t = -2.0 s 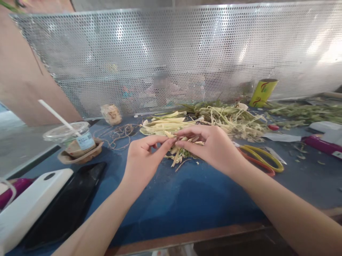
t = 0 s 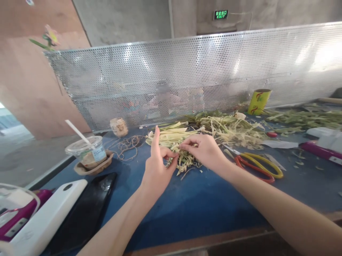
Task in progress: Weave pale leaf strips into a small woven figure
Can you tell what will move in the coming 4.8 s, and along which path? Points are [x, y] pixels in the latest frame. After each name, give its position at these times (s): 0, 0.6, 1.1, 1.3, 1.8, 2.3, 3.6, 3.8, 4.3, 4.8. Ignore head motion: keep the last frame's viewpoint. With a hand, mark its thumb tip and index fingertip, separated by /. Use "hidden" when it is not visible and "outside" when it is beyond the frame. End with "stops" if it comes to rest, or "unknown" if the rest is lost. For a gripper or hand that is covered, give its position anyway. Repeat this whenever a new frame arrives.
small woven leaf figure with stem: [182, 161] [183, 164] [182, 167] [181, 168] [182, 170] [181, 167] [181, 158] [181, 156] [183, 158] [184, 162]
left hand: [178, 156]/[159, 126] [182, 154]/[179, 161] [179, 154]/[183, 161] [180, 156]/[180, 166] [180, 158]/[177, 166] [177, 154]/[177, 161] [175, 151]/[173, 157] [175, 150]/[173, 153] [183, 158]/[178, 149] [186, 162]/[183, 156]
right hand: [183, 145]/[182, 150] [184, 152]/[182, 155] [180, 158]/[181, 160] [182, 160]/[184, 161] [182, 163]/[184, 164] [183, 157]/[181, 159] [186, 147]/[182, 146] [187, 148]/[186, 145] [188, 149]/[186, 148] [186, 154]/[185, 153]

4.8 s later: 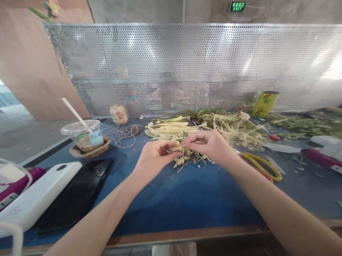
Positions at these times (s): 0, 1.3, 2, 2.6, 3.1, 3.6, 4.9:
small woven leaf figure with stem: [182, 154] [186, 157] [185, 160] [183, 160] [179, 164] [203, 184] [199, 181]
left hand: [185, 154]/[183, 148] [184, 159]/[179, 165] [183, 158]/[177, 161] [179, 154]/[180, 145] [175, 153]/[177, 135] [189, 170]/[180, 142] [183, 166]/[189, 131]
right hand: [185, 146]/[185, 145] [186, 147]/[185, 149] [184, 151]/[180, 154] [181, 152]/[184, 153] [181, 157]/[184, 154] [194, 177]/[179, 149] [193, 171]/[179, 145]

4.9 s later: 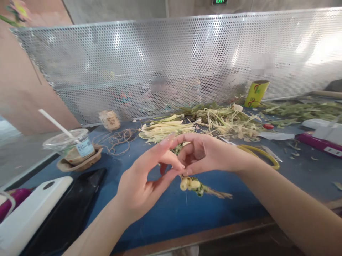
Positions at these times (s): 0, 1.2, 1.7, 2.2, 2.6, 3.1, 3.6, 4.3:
small woven leaf figure with stem: [194, 186] [176, 165] [176, 162] [176, 164] [179, 168] [178, 173] [177, 180] [176, 184]
left hand: [177, 170]/[174, 134] [172, 150]/[154, 123] [170, 148]/[153, 125] [175, 156]/[170, 145] [176, 156]/[174, 153] [177, 163]/[178, 159] [180, 167]/[179, 164] [179, 168]/[182, 160]
right hand: [188, 174]/[171, 148] [177, 154]/[171, 150] [176, 152]/[173, 152] [179, 151]/[177, 153] [180, 148]/[178, 152] [178, 159]/[183, 159] [185, 162]/[183, 165] [188, 173]/[182, 171]

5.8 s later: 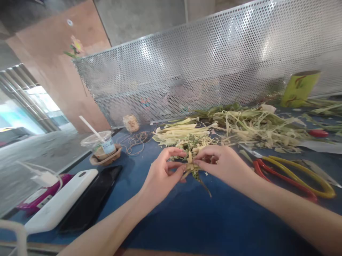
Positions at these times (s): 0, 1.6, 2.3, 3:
small woven leaf figure with stem: [193, 168] [199, 179] [198, 181] [210, 210]
left hand: [188, 165]/[185, 153] [183, 171]/[186, 168] [188, 175]/[171, 148] [205, 216]/[188, 142]
right hand: [198, 161]/[197, 166] [193, 171]/[195, 173] [194, 172]/[196, 174] [204, 221]/[204, 214]

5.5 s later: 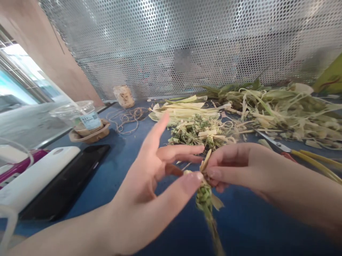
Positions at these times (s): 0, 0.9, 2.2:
small woven leaf figure with stem: [204, 193] [222, 174] [213, 204]
right hand: [206, 177]/[211, 182] [212, 160]/[217, 171] [224, 179]/[220, 190]

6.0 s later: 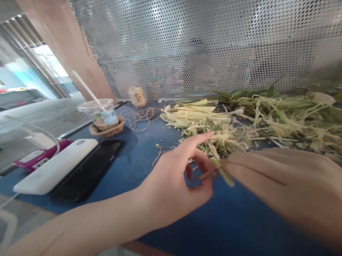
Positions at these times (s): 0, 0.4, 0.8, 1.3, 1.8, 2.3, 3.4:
small woven leaf figure with stem: [220, 169] [215, 170] [219, 181] [221, 190] [222, 184] [211, 172] [220, 150]
left hand: [209, 177]/[215, 133] [212, 182]/[210, 136] [210, 180]/[210, 132] [213, 186]/[234, 157] [210, 184]/[219, 165] [199, 157]/[201, 149] [209, 149]/[206, 146]
right hand: [244, 166]/[245, 185] [238, 176]/[226, 183] [234, 175]/[232, 188] [229, 182]/[228, 192] [225, 173]/[226, 184] [222, 164]/[218, 147] [223, 160]/[222, 160]

